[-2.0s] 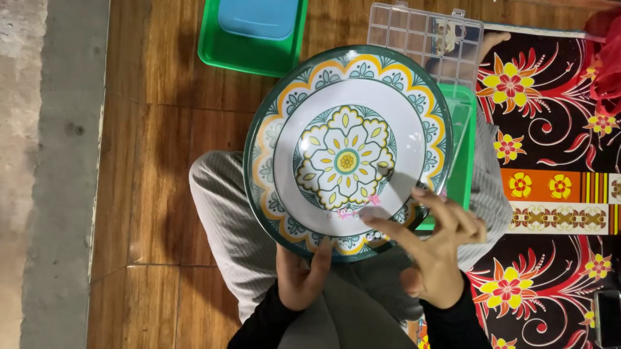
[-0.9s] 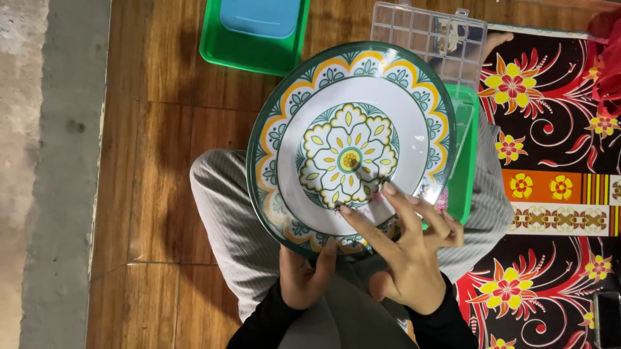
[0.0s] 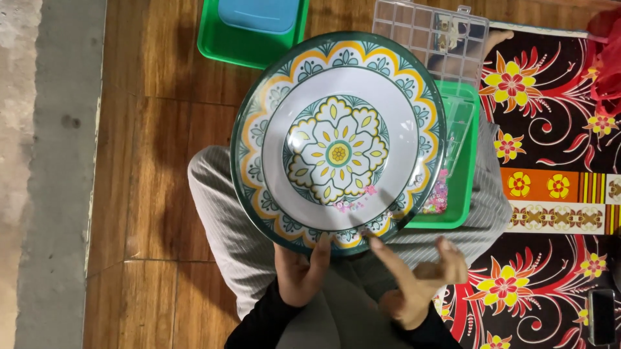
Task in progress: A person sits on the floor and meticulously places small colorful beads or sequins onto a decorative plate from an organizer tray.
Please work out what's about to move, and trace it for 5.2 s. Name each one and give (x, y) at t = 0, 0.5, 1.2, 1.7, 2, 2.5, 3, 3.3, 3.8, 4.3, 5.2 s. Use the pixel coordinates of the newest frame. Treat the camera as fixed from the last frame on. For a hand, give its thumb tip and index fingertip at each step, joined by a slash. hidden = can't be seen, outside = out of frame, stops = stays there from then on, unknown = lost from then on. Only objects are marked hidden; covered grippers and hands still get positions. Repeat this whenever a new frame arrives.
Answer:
right hand: (389, 313)/(378, 239) (386, 310)/(366, 238) (381, 238)/(361, 203) (367, 242)/(350, 214) (364, 261)/(339, 223) (373, 241)/(356, 205) (354, 266)/(336, 229) (369, 261)/(348, 205) (350, 263)/(337, 213) (402, 289)/(398, 244) (333, 257)/(324, 235)

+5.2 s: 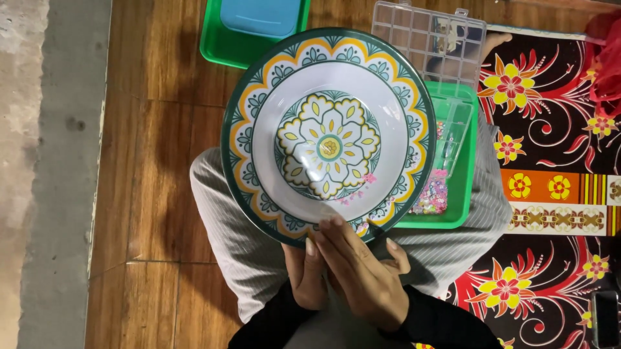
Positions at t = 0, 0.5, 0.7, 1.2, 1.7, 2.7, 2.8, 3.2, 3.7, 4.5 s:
green-rimmed floral plate: (329, 142) (322, 142) (323, 143) (335, 136) (320, 130) (286, 134) (281, 134) (280, 138) stops
left hand: (314, 245)/(294, 207) (310, 248)/(287, 212) (309, 245)/(286, 213) (318, 234)/(295, 198) (312, 228)/(290, 194) (288, 243)/(264, 213) (287, 245)/(262, 218) (284, 243)/(255, 216) (287, 243)/(256, 212) (287, 242)/(265, 211)
right hand: (331, 255)/(321, 232) (321, 248)/(324, 257) (344, 265)/(330, 259) (352, 261)/(343, 257) (386, 227)/(394, 235) (441, 207)/(432, 204) (431, 210)/(423, 211) (426, 214)/(419, 213) (463, 168)/(448, 151) (428, 176)/(429, 166)

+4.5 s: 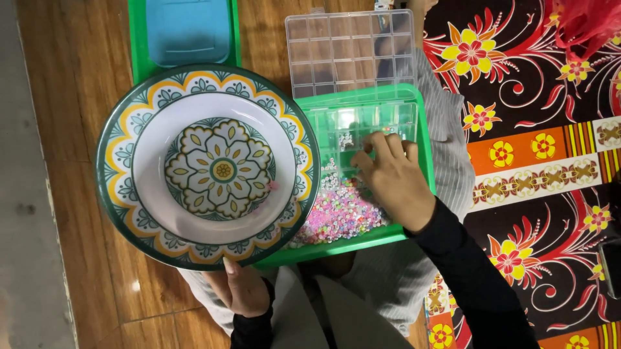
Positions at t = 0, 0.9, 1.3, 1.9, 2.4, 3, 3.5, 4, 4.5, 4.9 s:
green-rimmed floral plate: (211, 169) (214, 168) (266, 160) (265, 163) (264, 162) (262, 163) (258, 164) (254, 165) stops
left hand: (233, 266)/(206, 241) (231, 259)/(200, 237) (255, 255)/(234, 224) (254, 260)/(236, 230) (255, 262)/(231, 231) (255, 263)/(232, 232) (252, 264)/(230, 232) stops
right hand: (360, 172)/(358, 161) (381, 160)/(347, 136) (385, 182)/(367, 164) (351, 235)/(355, 217) (341, 246)/(342, 227) (311, 254)/(311, 235) (311, 245)/(315, 229) (324, 224)/(309, 228) (313, 252)/(337, 231) (301, 269)/(315, 224)

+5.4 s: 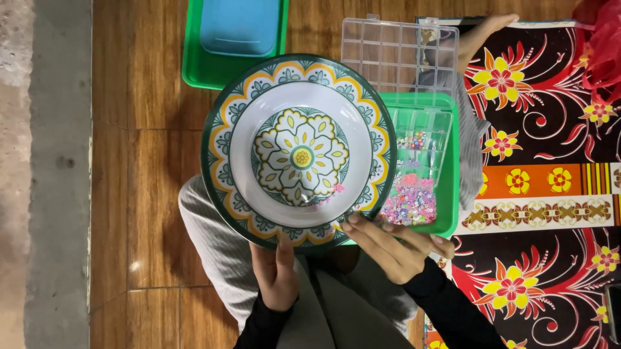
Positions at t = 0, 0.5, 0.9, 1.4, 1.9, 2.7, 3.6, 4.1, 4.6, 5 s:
green-rimmed floral plate: (300, 154) (305, 159) (308, 154) (287, 150) (287, 151) (285, 152) (285, 153) (275, 152) (265, 153) (262, 154)
left hand: (285, 245)/(264, 214) (288, 241)/(266, 209) (290, 244)/(267, 215) (281, 245)/(253, 217) (280, 247)/(254, 217) (280, 246)/(253, 217) (279, 248)/(250, 219) (276, 248)/(249, 221) (272, 249)/(239, 218) (270, 251)/(238, 223)
right hand: (357, 222)/(349, 220) (358, 235)/(352, 234) (453, 202)/(452, 201) (434, 177)/(435, 171) (420, 169)/(422, 166) (419, 183)/(421, 175) (413, 184)/(421, 176) (460, 179)/(460, 166) (404, 167)/(407, 162) (445, 176)/(449, 162)

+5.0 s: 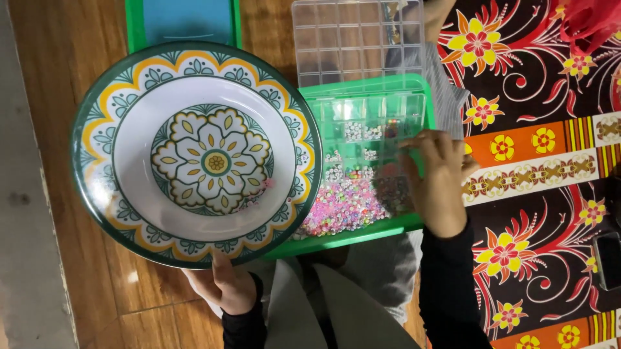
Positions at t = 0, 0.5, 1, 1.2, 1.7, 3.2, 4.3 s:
left hand: (221, 260)/(181, 235) (224, 257)/(224, 250) (223, 258)/(183, 232) (223, 259)/(183, 236) (220, 259)/(181, 237) (223, 259)/(184, 231) (221, 263)/(183, 239)
right hand: (401, 159)/(402, 144) (372, 177)/(371, 168) (378, 176)/(370, 167) (354, 180)/(357, 167) (366, 175)/(362, 164) (366, 159)/(372, 151) (395, 164)/(370, 155)

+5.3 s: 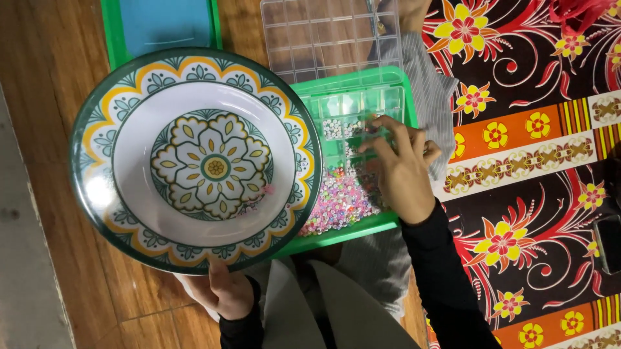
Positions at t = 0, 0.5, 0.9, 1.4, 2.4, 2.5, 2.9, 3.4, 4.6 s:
green-rimmed floral plate: (199, 162) (200, 166) (213, 156) (216, 152) (229, 137) (235, 143) (232, 144) (166, 145) (225, 144)
left hand: (215, 266)/(175, 241) (217, 269)/(176, 241) (224, 260)/(193, 237) (218, 252)/(188, 228) (221, 247)/(196, 213) (226, 248)/(204, 217) (227, 244)/(198, 214) (189, 246)/(158, 225) (221, 245)/(198, 217)
right hand: (377, 158)/(366, 153) (376, 157)/(366, 140) (417, 177)/(412, 153) (356, 160)/(336, 135) (312, 217)/(308, 189) (306, 224)/(298, 197) (316, 215)/(321, 214) (313, 154)/(314, 149) (316, 191)/(311, 156)

